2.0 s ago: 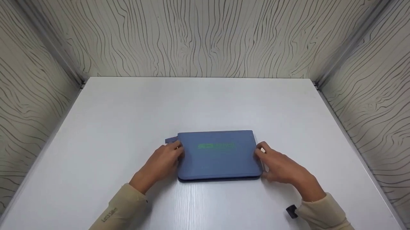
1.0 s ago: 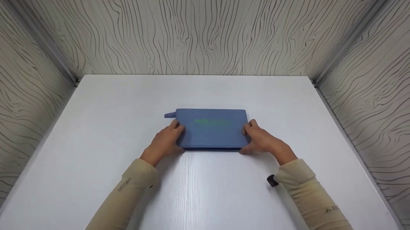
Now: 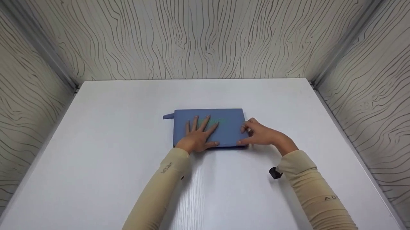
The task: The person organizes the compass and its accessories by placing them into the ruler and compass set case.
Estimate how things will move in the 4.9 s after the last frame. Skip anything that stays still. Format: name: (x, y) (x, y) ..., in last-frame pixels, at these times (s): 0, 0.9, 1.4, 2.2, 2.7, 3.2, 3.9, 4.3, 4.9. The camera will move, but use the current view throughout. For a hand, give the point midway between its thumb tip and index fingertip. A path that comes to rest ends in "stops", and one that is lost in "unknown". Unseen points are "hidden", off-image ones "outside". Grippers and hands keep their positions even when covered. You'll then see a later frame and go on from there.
right hand: (245, 143) (247, 120) (248, 120) (247, 120) (249, 122) (253, 127) (249, 125) (249, 126) (251, 129)

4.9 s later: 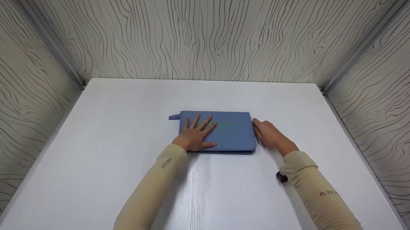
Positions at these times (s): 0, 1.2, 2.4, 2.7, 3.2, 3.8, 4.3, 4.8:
right hand: (257, 134) (261, 157) (257, 166) (253, 167) (230, 166) (224, 166) (228, 159) (233, 130)

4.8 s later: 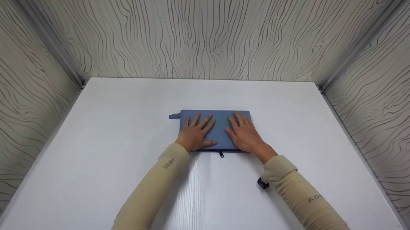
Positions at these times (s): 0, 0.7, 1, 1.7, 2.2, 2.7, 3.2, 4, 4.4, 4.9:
left hand: (221, 137) (221, 138) (223, 138) (223, 151) (226, 159) (226, 159) (230, 161) (208, 158) (194, 158) (181, 154)

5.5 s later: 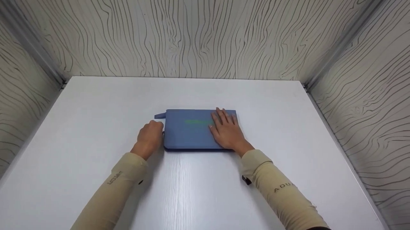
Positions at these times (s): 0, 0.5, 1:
left hand: (166, 137) (168, 122) (168, 124)

